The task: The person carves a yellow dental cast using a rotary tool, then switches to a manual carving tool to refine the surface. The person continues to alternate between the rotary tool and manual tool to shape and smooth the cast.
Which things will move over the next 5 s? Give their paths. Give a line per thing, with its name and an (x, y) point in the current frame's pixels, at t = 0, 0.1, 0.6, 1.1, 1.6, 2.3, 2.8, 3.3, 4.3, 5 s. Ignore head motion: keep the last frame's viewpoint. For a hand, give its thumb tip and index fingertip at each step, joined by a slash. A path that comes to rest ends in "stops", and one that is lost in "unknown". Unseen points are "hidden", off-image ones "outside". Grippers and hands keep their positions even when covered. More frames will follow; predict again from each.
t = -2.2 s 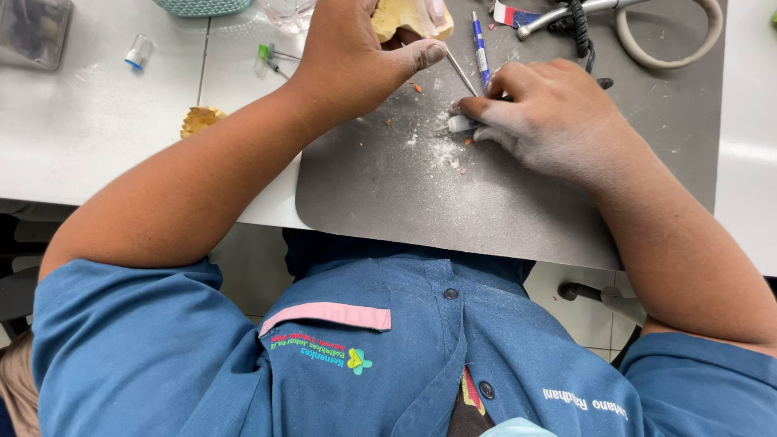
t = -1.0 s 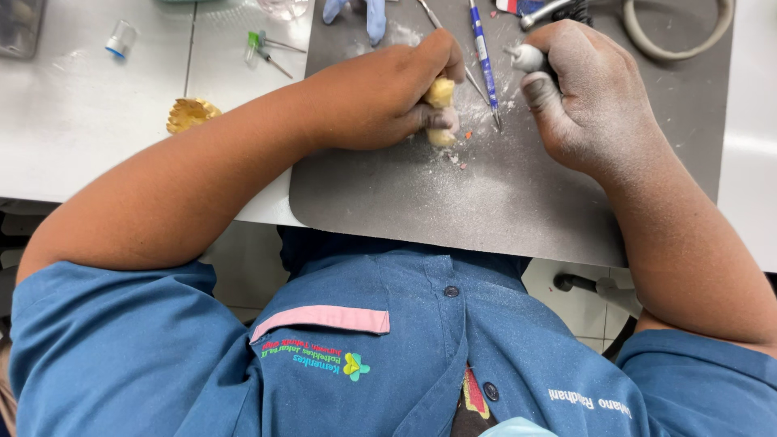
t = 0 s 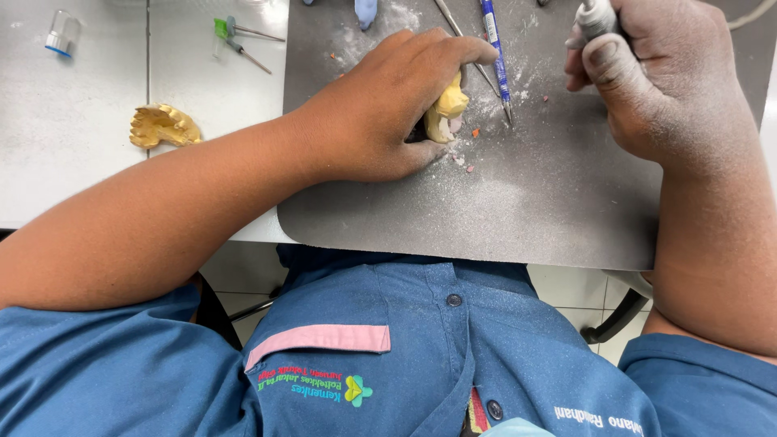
dusty rotary tool handpiece: (597, 18) (574, 41) (504, 98) (494, 98) (491, 96) stops
left hand: (434, 143)/(487, 57) (438, 142)/(491, 38) (429, 142)/(486, 49) (422, 134)/(487, 57) (422, 138)/(485, 57) (426, 140)/(481, 82) (425, 138)/(475, 81) (425, 139)/(471, 80) (430, 132)/(467, 87) (429, 131)/(471, 89)
right hand: (603, 64)/(595, 67) (579, 76)/(589, 69) (455, 152)/(534, 101) (453, 176)/(535, 97) (452, 176)/(530, 93) (458, 179)/(531, 99) (461, 180)/(534, 105) (461, 182)/(534, 107) (454, 172)/(524, 98) (454, 171)/(529, 104)

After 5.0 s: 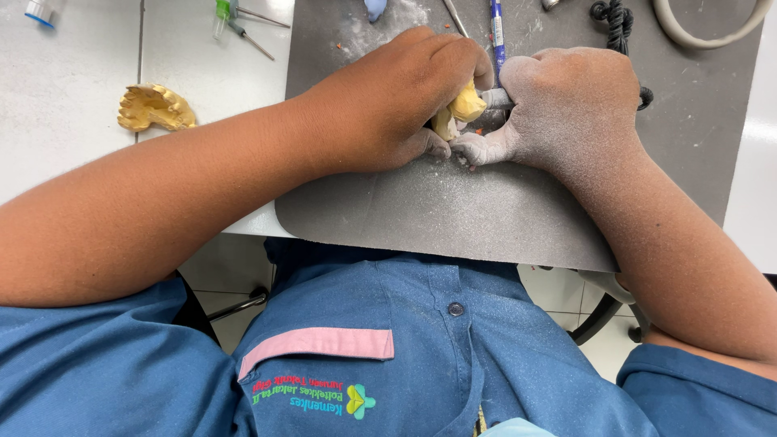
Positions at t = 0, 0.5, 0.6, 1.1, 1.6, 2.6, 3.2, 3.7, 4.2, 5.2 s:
yellow dental cast with pink denture: (459, 112) (459, 110) (459, 110) (461, 112) (460, 110) (460, 109) (464, 106) (464, 105) (464, 90) (479, 134)
dusty rotary tool handpiece: (494, 98) (494, 99) (494, 103) (495, 97) (495, 105) (494, 101) (495, 108) (497, 104) (559, 85) (597, 114)
left hand: (436, 126)/(485, 86) (437, 127)/(481, 87) (440, 126)/(483, 85) (436, 131)/(483, 85) (439, 138)/(480, 84) (441, 133)/(484, 84) (441, 134)/(482, 80) (444, 136)/(482, 82) (474, 129)/(482, 74) (494, 166)/(519, 101)
right hand: (455, 167)/(534, 104) (459, 174)/(535, 105) (457, 174)/(532, 105) (456, 167)/(535, 102) (460, 174)/(532, 110) (457, 168)/(533, 104) (462, 172)/(533, 111) (458, 167)/(529, 108) (497, 119)/(581, 93) (541, 102)/(596, 113)

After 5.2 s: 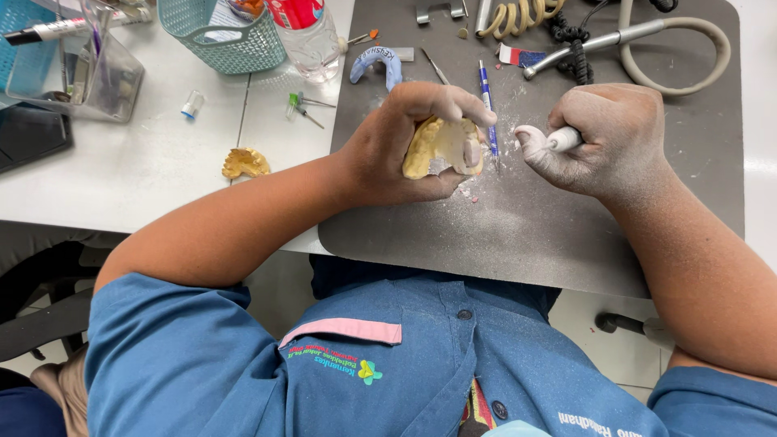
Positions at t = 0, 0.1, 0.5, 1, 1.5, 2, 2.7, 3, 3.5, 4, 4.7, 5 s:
yellow dental cast with pink denture: (442, 148) (442, 140) (450, 131) (462, 168) (474, 175) (467, 167) (469, 148) (469, 155) stops
dusty rotary tool handpiece: (563, 140) (564, 150) (545, 164) (555, 175) (536, 182) (541, 191) (534, 157) (531, 161) stops
left hand: (468, 177)/(450, 118) (466, 156)/(453, 96) (477, 153)/(469, 93) (481, 180)/(485, 164) (487, 190)/(501, 146) (489, 193)/(480, 148) (484, 179)/(488, 121) (481, 190)/(488, 122) (484, 194)/(493, 123) stops
right hand: (515, 136)/(563, 139) (518, 144)/(556, 142) (505, 156)/(533, 134) (508, 172)/(545, 138) (487, 182)/(512, 139) (491, 199)/(511, 149) (476, 187)/(545, 157) (475, 199)/(541, 160) (474, 202)/(539, 162) (475, 199)/(538, 160) (476, 195)/(537, 159) (473, 187)/(538, 158)

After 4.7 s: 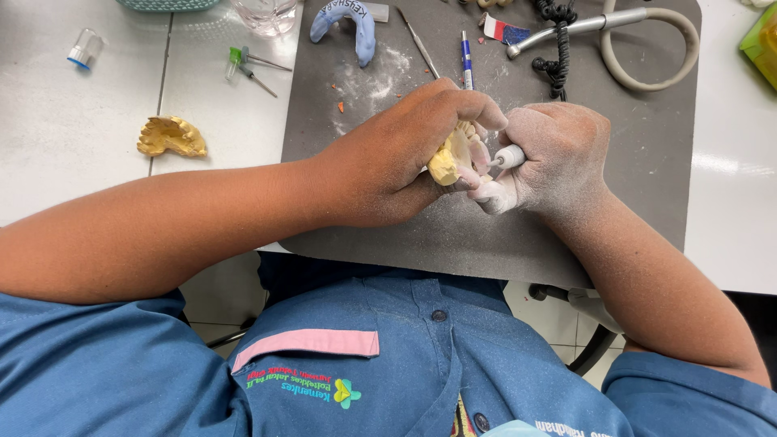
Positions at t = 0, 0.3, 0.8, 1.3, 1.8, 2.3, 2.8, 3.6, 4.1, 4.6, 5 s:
left hand: (472, 194)/(490, 122) (470, 194)/(489, 127) (472, 194)/(488, 126) (470, 192)/(489, 130) (471, 196)/(491, 134) (473, 197)/(491, 136) (473, 199)/(503, 137) (473, 191)/(495, 129) (475, 190)/(490, 125) (472, 189)/(492, 130) (475, 187)/(495, 117)
right hand: (453, 194)/(518, 157) (451, 183)/(518, 155) (454, 187)/(521, 154) (449, 178)/(515, 150) (448, 187)/(510, 152) (454, 183)/(516, 149) (456, 169)/(520, 145) (452, 172)/(521, 145) (457, 181)/(518, 147) (453, 171)/(518, 140) (451, 173)/(519, 144)

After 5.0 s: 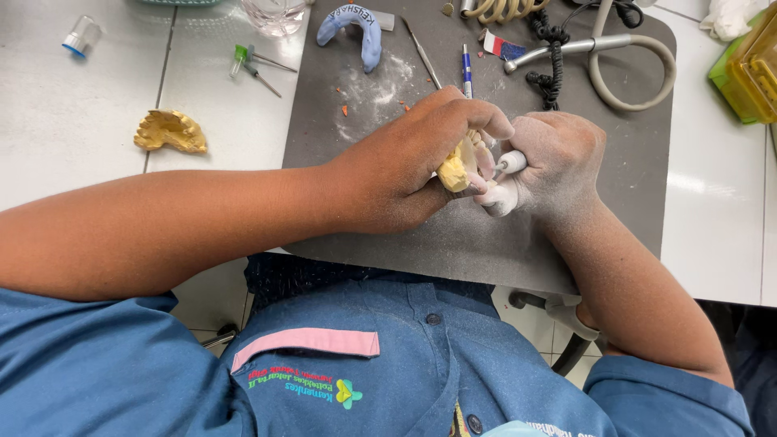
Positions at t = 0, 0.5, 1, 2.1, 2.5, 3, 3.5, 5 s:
right hand: (450, 181)/(514, 156) (449, 181)/(513, 156) (452, 191)/(513, 155) (449, 187)/(505, 154) (455, 169)/(515, 150) (453, 176)/(517, 155) (453, 188)/(508, 156) (456, 202)/(520, 157)

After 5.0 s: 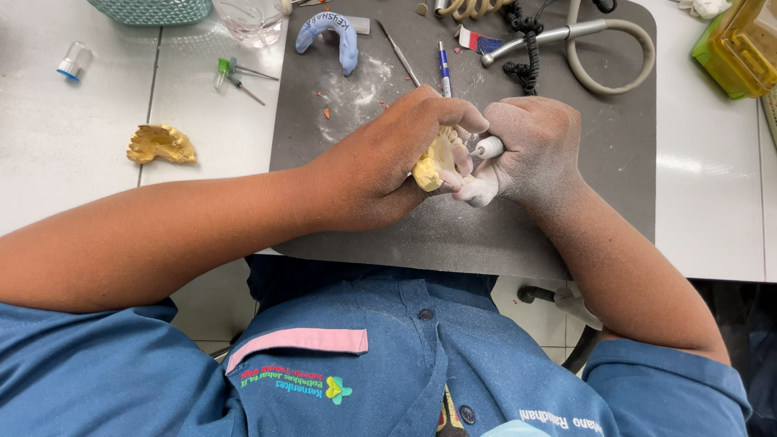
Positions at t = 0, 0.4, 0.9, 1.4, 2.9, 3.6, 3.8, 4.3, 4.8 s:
yellow dental cast with pink denture: (439, 159) (441, 163) (438, 156) (438, 157) (439, 162) (442, 160) (439, 155) (436, 143) (426, 108)
left hand: (450, 194)/(474, 123) (453, 198)/(481, 129) (452, 191)/(476, 115) (449, 190)/(472, 121) (454, 190)/(478, 124) (452, 192)/(479, 127) (454, 187)/(474, 119) (457, 173)/(472, 108) (456, 129)/(461, 128)
right hand: (439, 197)/(500, 150) (435, 167)/(486, 147) (432, 190)/(492, 155) (433, 185)/(497, 156) (435, 172)/(478, 144) (434, 175)/(477, 140) (432, 185)/(480, 147) (434, 174)/(478, 131) unknown

